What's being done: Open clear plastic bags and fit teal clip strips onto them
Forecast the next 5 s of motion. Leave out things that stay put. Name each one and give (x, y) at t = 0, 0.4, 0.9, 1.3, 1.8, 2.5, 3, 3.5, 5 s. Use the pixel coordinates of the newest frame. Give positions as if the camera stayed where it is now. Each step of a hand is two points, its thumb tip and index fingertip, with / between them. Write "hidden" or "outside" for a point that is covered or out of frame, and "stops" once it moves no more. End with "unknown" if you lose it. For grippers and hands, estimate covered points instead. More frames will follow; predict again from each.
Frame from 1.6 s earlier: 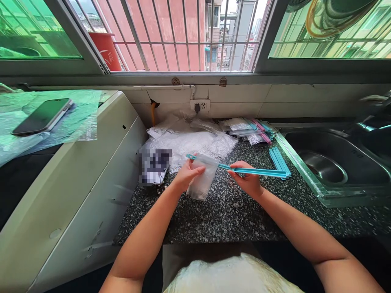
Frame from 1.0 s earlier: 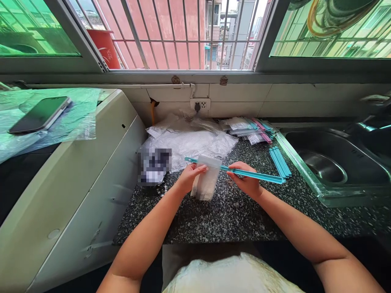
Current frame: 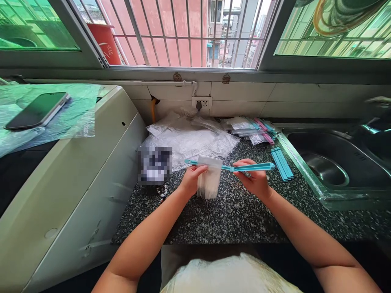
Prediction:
teal hinged clip strip: (230, 168) (222, 168) (214, 165) (211, 166) (210, 168) (209, 168) (211, 166) (211, 171) (211, 175)
left hand: (210, 166)/(208, 168) (213, 169)/(212, 171) (214, 169)/(213, 170) (215, 170)/(214, 169) (216, 172)/(212, 173) (219, 174)/(215, 174) (211, 166)/(210, 168) (210, 167)/(207, 171) (208, 166)/(202, 172)
right hand: (235, 171)/(232, 167) (236, 170)/(234, 166) (233, 173)/(228, 168) (231, 173)/(227, 167) (228, 174)/(224, 170) (227, 173)/(225, 169) (227, 172)/(225, 168) (224, 177)/(224, 172) (220, 184)/(228, 189)

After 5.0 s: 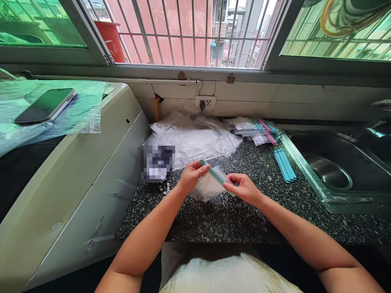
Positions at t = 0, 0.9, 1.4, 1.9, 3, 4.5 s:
small folded clear plastic bag: (211, 184) (225, 176) (226, 177) (220, 183) (216, 170) (218, 169)
teal hinged clip strip: (214, 174) (230, 163) (230, 163) (221, 175) (215, 158) (219, 159)
left hand: (211, 165)/(205, 171) (222, 181)/(213, 188) (222, 185)/(211, 191) (220, 176)/(216, 176) (203, 160)/(201, 159) (218, 171)/(212, 171)
right hand: (222, 184)/(231, 188) (236, 169)/(238, 175) (237, 168)/(237, 172) (227, 178)/(228, 180) (223, 175)/(226, 179) (237, 166)/(236, 163)

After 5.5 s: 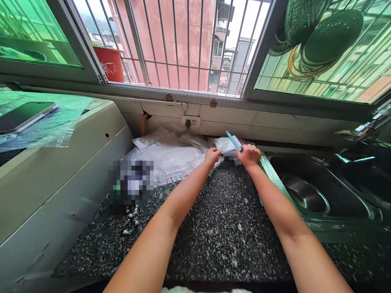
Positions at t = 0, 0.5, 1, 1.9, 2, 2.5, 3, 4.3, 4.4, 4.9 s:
large clear plastic bag: hidden (186, 160) (194, 155) (186, 160) (188, 162) (195, 175) (192, 194) (194, 199) (193, 201) (195, 198)
left hand: (224, 150)/(222, 153) (221, 158)/(224, 159) (202, 164)/(204, 167) (192, 164)/(192, 164) (193, 165)/(193, 166) (203, 184)/(201, 181) (181, 178)/(182, 184) (185, 194)/(181, 180) (184, 192)/(182, 173) (184, 176)/(186, 181)
right hand: (239, 149)/(241, 150) (235, 146)/(239, 146) (213, 151)/(212, 151) (200, 146)/(202, 151) (203, 145)/(204, 151) (214, 139)/(217, 147) (227, 149)/(230, 157) (204, 136)/(210, 145) (199, 138)/(205, 146) (179, 149)/(189, 155)

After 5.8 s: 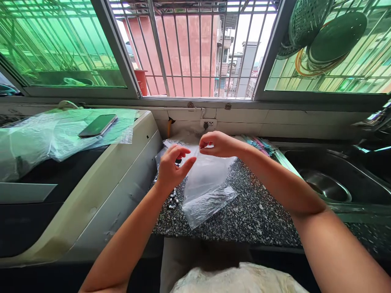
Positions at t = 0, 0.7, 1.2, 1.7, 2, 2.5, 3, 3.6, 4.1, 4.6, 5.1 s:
large clear plastic bag: (206, 184) (201, 179) (183, 190) (176, 194) (181, 185) (201, 172) (212, 171) (217, 173) (220, 184) (221, 187) (223, 186)
left hand: (195, 157)/(190, 156) (185, 149)/(183, 151) (168, 154)/(165, 156) (153, 161)/(150, 164) (145, 162)/(141, 164) (158, 153)/(155, 157) (178, 142)/(176, 145) (189, 140)/(187, 142) (196, 183)/(195, 186) (200, 196)/(199, 200) (201, 189)/(200, 192)
right hand: (201, 151)/(201, 153) (228, 148)/(228, 150) (208, 160)/(213, 169) (199, 164)/(205, 166) (208, 149)/(215, 154) (232, 134)/(241, 144) (243, 133)/(252, 144) (235, 137)/(240, 141) (247, 177)/(249, 180) (248, 193)/(248, 196) (247, 199)/(249, 200)

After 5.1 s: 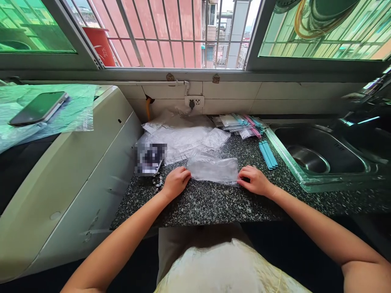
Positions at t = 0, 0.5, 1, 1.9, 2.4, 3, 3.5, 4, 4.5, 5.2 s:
large clear plastic bag: (213, 170) (213, 171) (220, 167) (243, 155) (239, 155) (227, 151) (221, 151) (225, 147) (226, 145) (224, 139)
left hand: (190, 175)/(189, 178) (186, 173)/(188, 172) (199, 174)/(197, 166) (219, 148)/(219, 150) (230, 139)/(230, 138) (220, 138)/(216, 144) (214, 145)/(210, 143) (210, 140)/(206, 143) (208, 136)/(205, 143) (202, 131)/(200, 134)
right hand: (237, 181)/(239, 181) (238, 183)/(242, 187) (245, 179)/(250, 184) (275, 137)/(275, 135) (234, 143)/(236, 146) (226, 144)/(226, 136) (221, 136)/(223, 139) (232, 125)/(234, 130) (237, 121)/(239, 125) (244, 117)/(245, 120)

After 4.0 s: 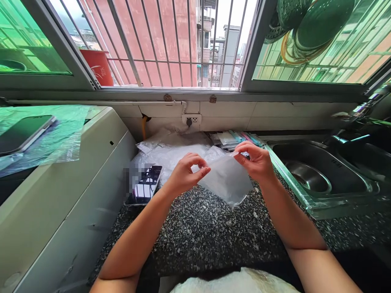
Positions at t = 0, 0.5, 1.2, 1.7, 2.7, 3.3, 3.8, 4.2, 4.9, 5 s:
large clear plastic bag: (227, 177) (228, 173) (225, 167) (215, 177) (216, 181) (216, 182) (221, 182) (221, 184) (235, 169) (236, 169)
left hand: (210, 167)/(206, 171) (208, 164)/(205, 170) (201, 159)/(199, 162) (204, 163)/(201, 167) (214, 169)/(211, 167) (214, 168)/(211, 175) (218, 171)/(215, 178) (220, 172)/(217, 179) (207, 158)/(202, 175) (210, 160)/(205, 175)
right hand: (233, 153)/(235, 157) (238, 149)/(240, 151) (245, 143)/(246, 145) (227, 164)/(225, 152) (227, 168)/(231, 172) (225, 166)/(229, 171) (227, 168)/(227, 160) (232, 160)/(234, 162) (256, 145)/(258, 149) (256, 145)/(259, 148)

